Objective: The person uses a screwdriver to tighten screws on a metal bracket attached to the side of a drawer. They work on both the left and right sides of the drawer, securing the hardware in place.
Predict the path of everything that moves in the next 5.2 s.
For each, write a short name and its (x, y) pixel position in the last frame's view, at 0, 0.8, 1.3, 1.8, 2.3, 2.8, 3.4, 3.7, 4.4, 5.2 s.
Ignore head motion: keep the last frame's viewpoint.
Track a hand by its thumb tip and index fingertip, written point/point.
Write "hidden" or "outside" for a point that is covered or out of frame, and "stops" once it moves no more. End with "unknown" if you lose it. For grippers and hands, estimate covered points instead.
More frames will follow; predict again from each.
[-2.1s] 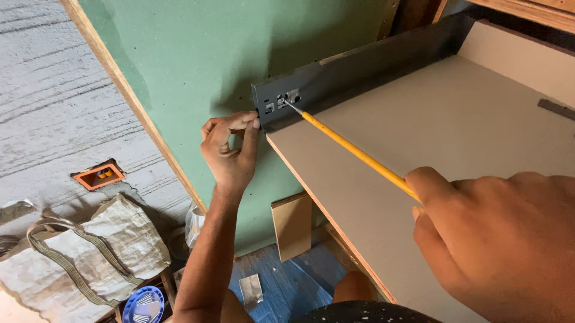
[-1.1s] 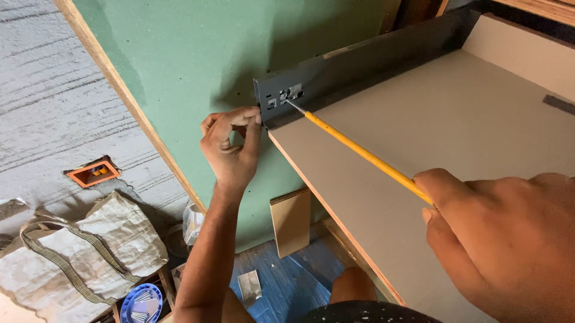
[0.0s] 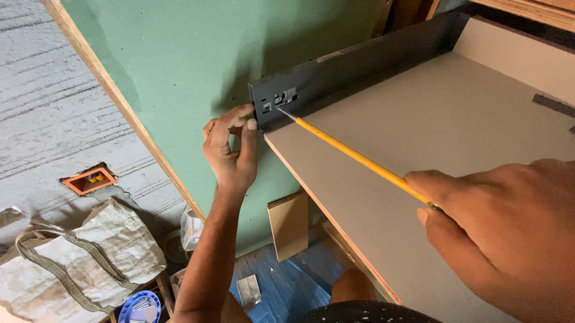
yellow screwdriver with green handle: (382, 171) (384, 162) (382, 158) (384, 155) (387, 153) (386, 152) (381, 161) (368, 173) (338, 167) (332, 158)
left hand: (253, 121)/(249, 110) (261, 120)/(251, 108) (262, 119)/(253, 105) (262, 119)/(253, 105) (263, 117)/(253, 106) (263, 117)/(252, 104) (263, 115)/(253, 100) (269, 109)/(252, 79) (263, 102)/(265, 111) (260, 99)/(260, 112)
right hand: (430, 219)/(427, 190) (429, 204)/(428, 178) (432, 205)/(433, 179) (434, 200)/(432, 174) (440, 194)/(435, 181) (437, 195)/(436, 175) (417, 207)/(425, 176) (399, 208)/(411, 195) (352, 191)/(353, 201) (343, 181)/(345, 184)

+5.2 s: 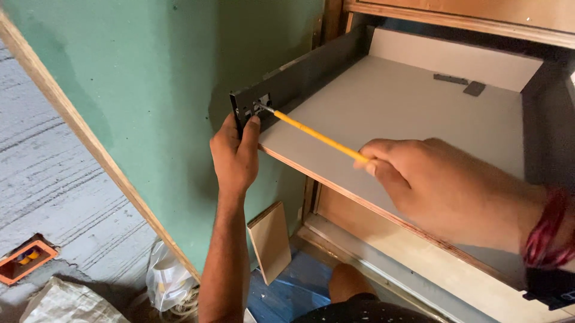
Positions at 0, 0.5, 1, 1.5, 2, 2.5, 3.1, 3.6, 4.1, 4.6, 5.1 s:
yellow screwdriver with green handle: (352, 153) (355, 138) (360, 135) (365, 136) (363, 144) (356, 144) (349, 139) (346, 134) (348, 129) (356, 131) (357, 136)
left hand: (252, 119)/(253, 132) (254, 119)/(253, 134) (246, 134)/(248, 115) (243, 130)/(243, 115) (241, 131)/(234, 108) (243, 115)/(242, 108) (241, 109)/(241, 107) (242, 110)/(240, 105) (237, 106)/(234, 113) (245, 126)/(243, 105) (249, 130)/(241, 104)
right hand: (372, 169)/(368, 174) (423, 182)/(381, 124) (409, 159)/(397, 144) (395, 148)/(382, 144) (377, 152)/(364, 160) (379, 163)/(370, 152) (380, 160)/(372, 150) (384, 160)/(373, 140) (371, 142)/(365, 137) (374, 136)/(364, 151) (367, 138)/(362, 156)

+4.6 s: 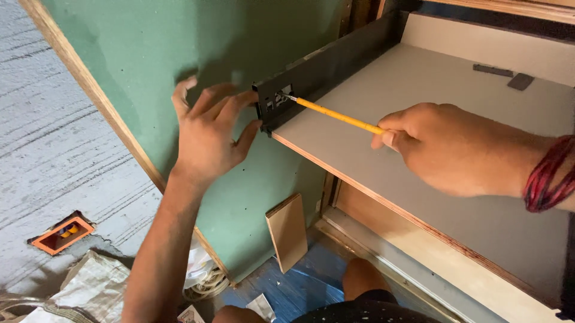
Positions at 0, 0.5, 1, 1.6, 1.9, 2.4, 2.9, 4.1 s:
yellow screwdriver with green handle: (376, 130) (377, 136) (379, 133) (372, 132) (367, 133) (381, 148) (436, 121) (406, 154)
small metal bracket clip: hidden hidden (251, 116) (245, 171) (273, 204) (278, 248) (274, 270) hidden
left hand: (257, 122)/(254, 99) (261, 126)/(253, 99) (246, 127)/(246, 102) (248, 188)/(235, 162) (276, 216)/(264, 195) (275, 257)/(275, 243) (267, 272)/(272, 259) (289, 240)/(295, 233)
right hand: (396, 136)/(383, 152) (388, 139)/(382, 157) (384, 137)/(382, 159) (400, 148)/(392, 148) (396, 151)/(394, 142) (398, 162)/(409, 168) (445, 145)/(425, 127) (453, 162)/(432, 147)

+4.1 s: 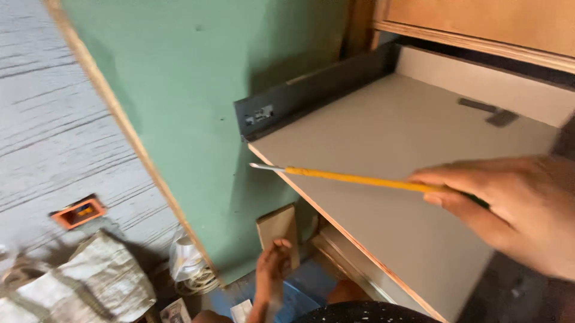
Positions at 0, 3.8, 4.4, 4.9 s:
yellow screwdriver with green handle: (386, 183) hidden hidden (438, 81)
left hand: (280, 252)/(287, 246) outside outside (318, 195)/(323, 179)

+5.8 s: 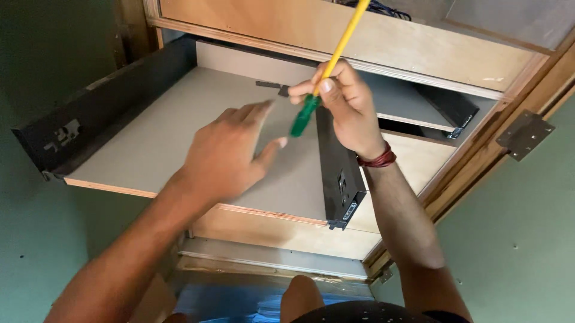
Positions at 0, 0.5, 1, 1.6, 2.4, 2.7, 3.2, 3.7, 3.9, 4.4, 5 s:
yellow screwdriver with green handle: (337, 56) (303, 104) (216, 200) (216, 249) (224, 229) (212, 228) (202, 220) (217, 221) (222, 219) (223, 208) (212, 212)
left hand: (277, 141)/(268, 106) (245, 155)/(231, 149) (152, 242)/(138, 227) (151, 282)/(148, 274) (161, 259)/(157, 242) (144, 283)/(164, 240) (157, 247)/(158, 214) (160, 234)/(160, 214) (172, 221)/(166, 225) (172, 226)/(173, 213) (162, 235)/(171, 204)
right hand: (328, 80)/(317, 81) (312, 99)/(290, 104) (319, 108)/(292, 117) (307, 110)/(292, 116) (302, 109)/(295, 111) (300, 122)/(290, 122) (297, 132)/(289, 136) (301, 137)/(291, 139) (302, 135)/(292, 138) (299, 120)/(292, 124) (292, 123)/(285, 129)

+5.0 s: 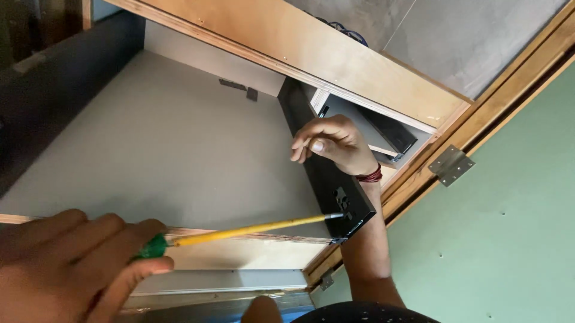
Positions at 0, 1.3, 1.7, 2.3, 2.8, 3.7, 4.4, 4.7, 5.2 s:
yellow screwdriver with green handle: (211, 236) (190, 239) (182, 237) (171, 235) (172, 232) (176, 240) (179, 221) (188, 218) (197, 201)
left hand: (155, 274)/(153, 231) (134, 280)/(139, 237) unknown
right hand: (311, 140)/(296, 143) (286, 152)/(273, 155) (278, 150)/(266, 149) (276, 153)/(260, 153) (277, 162)/(264, 160) (279, 164)/(265, 161) (279, 159)/(264, 156) (282, 159)/(266, 156) (289, 148)/(273, 143)

